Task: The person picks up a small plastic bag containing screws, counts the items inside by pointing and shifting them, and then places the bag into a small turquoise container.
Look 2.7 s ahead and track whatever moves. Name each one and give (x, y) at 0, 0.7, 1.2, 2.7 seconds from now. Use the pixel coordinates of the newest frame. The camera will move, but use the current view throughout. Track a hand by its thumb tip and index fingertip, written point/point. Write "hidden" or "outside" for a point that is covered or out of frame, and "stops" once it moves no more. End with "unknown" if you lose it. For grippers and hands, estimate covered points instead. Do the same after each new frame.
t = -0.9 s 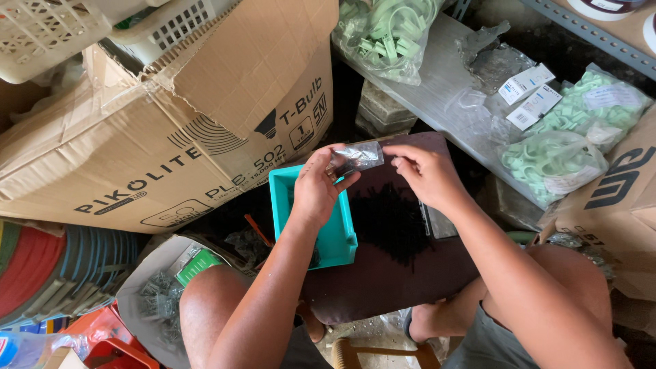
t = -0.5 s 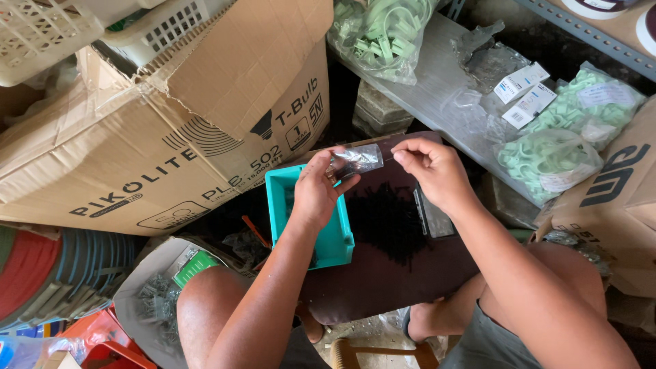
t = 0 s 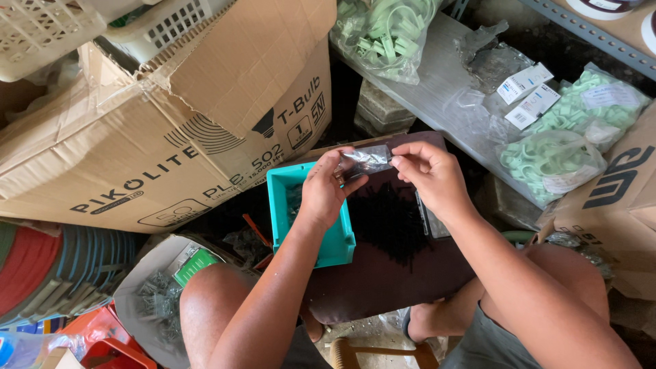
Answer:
right hand: (395, 161)/(396, 153) (365, 187)/(359, 157) (384, 175)/(382, 157) (374, 214)/(377, 211)

